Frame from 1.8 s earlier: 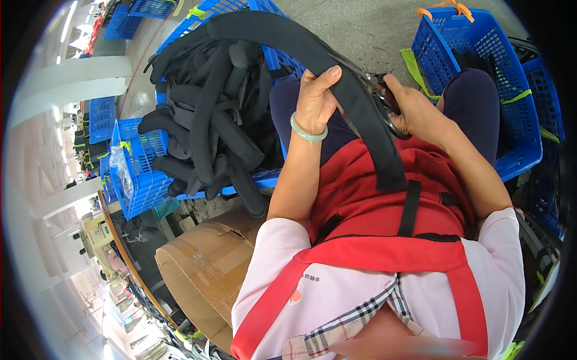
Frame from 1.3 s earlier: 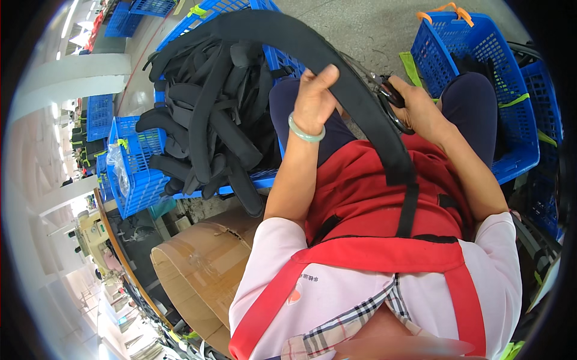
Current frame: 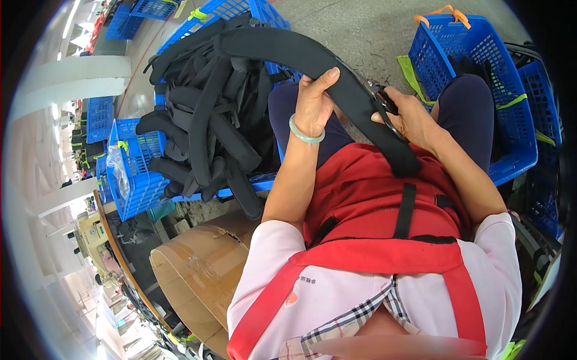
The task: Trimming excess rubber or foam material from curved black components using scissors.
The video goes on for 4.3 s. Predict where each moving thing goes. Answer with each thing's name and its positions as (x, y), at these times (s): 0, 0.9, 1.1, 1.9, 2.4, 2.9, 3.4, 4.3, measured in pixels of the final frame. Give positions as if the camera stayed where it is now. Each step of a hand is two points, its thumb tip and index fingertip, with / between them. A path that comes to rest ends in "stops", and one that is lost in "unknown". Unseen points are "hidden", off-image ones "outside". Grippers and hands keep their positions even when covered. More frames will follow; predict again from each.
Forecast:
black-handled metal scissors: (377, 95) (380, 96) (380, 93) (377, 93) (379, 85) (380, 86) (380, 77) (370, 77)
right hand: (372, 120)/(383, 101) (373, 115)/(384, 103) (375, 115)/(385, 102) (372, 119)/(382, 106) (375, 113)/(386, 96) (376, 115)/(388, 97) (377, 107)/(388, 91) (371, 112)/(382, 82)

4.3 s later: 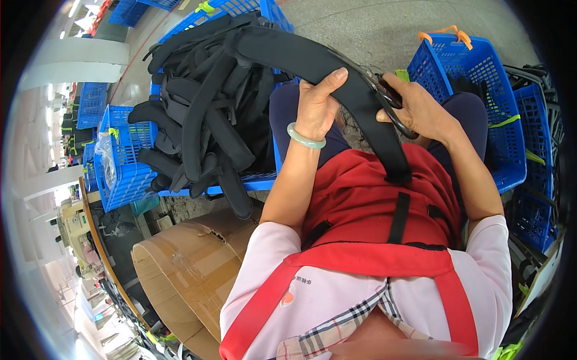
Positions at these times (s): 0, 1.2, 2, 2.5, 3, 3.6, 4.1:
curved black padded strap: (323, 62) (345, 45) (375, 124) (373, 120) (373, 121) (381, 127) (383, 130)
black-handled metal scissors: (376, 86) (391, 67) (417, 69) (406, 111) (412, 115) (423, 116) (423, 117)
left hand: (343, 75)/(336, 64) (364, 59)/(360, 47) (378, 94)/(383, 86) (368, 84)/(372, 76) (370, 85)/(375, 80) (384, 95)/(388, 91) (387, 98)/(391, 93)
right hand: (375, 119)/(386, 92) (385, 86)/(396, 81) (410, 94)/(414, 91) (398, 146)/(418, 125) (406, 141)/(418, 134) (422, 144)/(430, 139) (422, 151)/(432, 141)

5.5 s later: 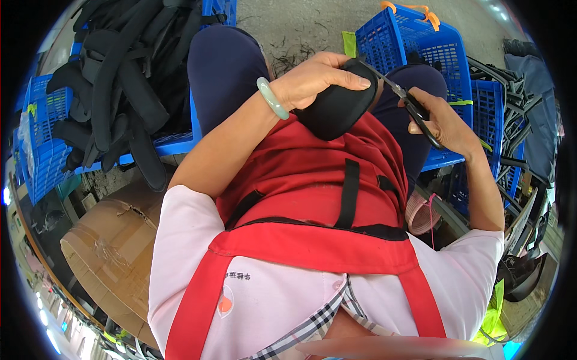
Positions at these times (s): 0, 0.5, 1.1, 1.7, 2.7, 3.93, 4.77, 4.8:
curved black padded strap: (338, 108) (341, 117) (343, 130) (343, 134) (345, 113) (360, 70) (357, 87) (357, 88)
black-handled metal scissors: (403, 95) (410, 103) (419, 108) (411, 98) (382, 68) (408, 102) (421, 110) (421, 110)
left hand: (365, 82)/(371, 79) (370, 100)/(376, 97) (377, 122)/(387, 115) (376, 128)/(380, 122) (367, 94)/(373, 77) (366, 81)/(372, 58) (372, 102)/(379, 86) (372, 102)/(379, 86)
right hand: (403, 128)/(412, 111) (413, 139)/(424, 121) (430, 139)/(439, 113) (427, 120)/(434, 90) (378, 95)/(384, 94) (400, 148)/(416, 114) (419, 149)/(434, 127) (419, 149)/(435, 126)

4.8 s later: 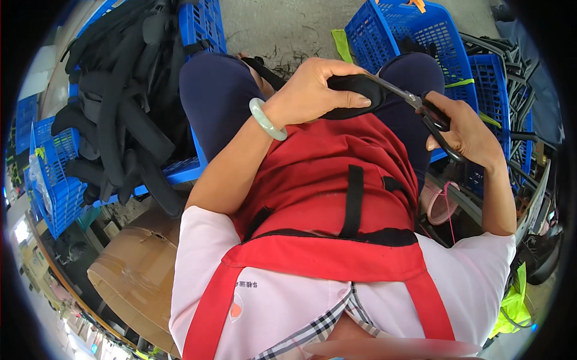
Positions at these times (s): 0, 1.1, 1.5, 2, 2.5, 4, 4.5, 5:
curved black padded strap: (348, 94) (316, 55) (296, 12) (266, 3) (267, 11) (275, 10) (275, 15) (258, 15)
black-handled metal scissors: (417, 104) (400, 77) (385, 89) (363, 84) (362, 89) (346, 86) (348, 88) (359, 85)
left hand: (365, 106)/(370, 87) (323, 73)/(331, 82) (325, 49)/(330, 38) (325, 57)/(320, 33) (316, 58)/(312, 40) (313, 67)/(309, 51) (311, 61)/(308, 46) (305, 50)/(301, 41)
right hand: (421, 146)/(435, 119) (400, 111)/(417, 99) (376, 115)/(396, 103) (353, 129)/(371, 92) (355, 125)/(368, 111) (339, 140)/(357, 98) (340, 120)/(353, 104) (349, 122)/(377, 98)

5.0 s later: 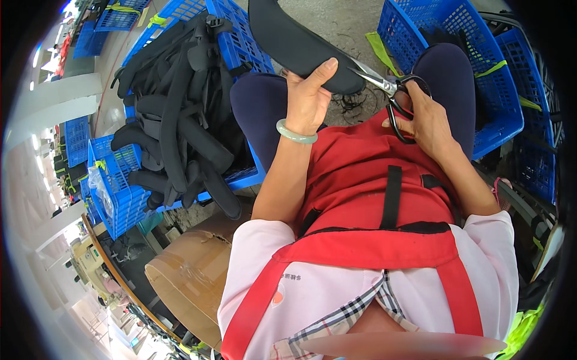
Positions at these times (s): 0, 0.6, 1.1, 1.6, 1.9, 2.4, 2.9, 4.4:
curved black padded strap: (283, 38) (283, 38) (284, 32) (297, 33) (294, 27) (285, 32) (294, 31) (295, 36)
black-handled metal scissors: (389, 86) (390, 101) (385, 104) (374, 93) (373, 93) (380, 106) (374, 95) (370, 83)
left hand: (332, 62)/(326, 54) (325, 64)/(320, 53) (332, 75)/(325, 60) (329, 72)/(326, 59) (338, 75)/(334, 64) (317, 68)/(315, 54) (336, 75)/(330, 62) (333, 75)/(330, 61)
right hand: (386, 123)/(409, 97) (387, 129)/(399, 114) (385, 134)/(395, 123) (372, 132)/(385, 103) (370, 131)/(383, 104) (382, 143)/(393, 125) (374, 132)/(386, 107) (378, 120)/(383, 93)

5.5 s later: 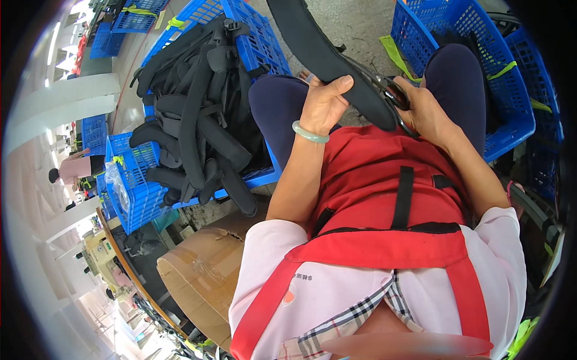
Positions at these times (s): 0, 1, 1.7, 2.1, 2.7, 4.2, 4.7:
curved black padded strap: (310, 47) (310, 45) (314, 44) (307, 37) (314, 64) stops
left hand: (345, 77)/(343, 62) (343, 74)/(339, 60) (345, 73)/(341, 58) (323, 59)/(321, 56) (323, 73)/(317, 60) (334, 80)/(326, 65) (338, 78)/(331, 68)
right hand: (390, 107)/(392, 91) (383, 109)/(389, 88) (381, 107)/(389, 99) (400, 106)/(397, 90) (388, 113)/(385, 89) (387, 108)/(390, 93) (379, 109)/(382, 85)

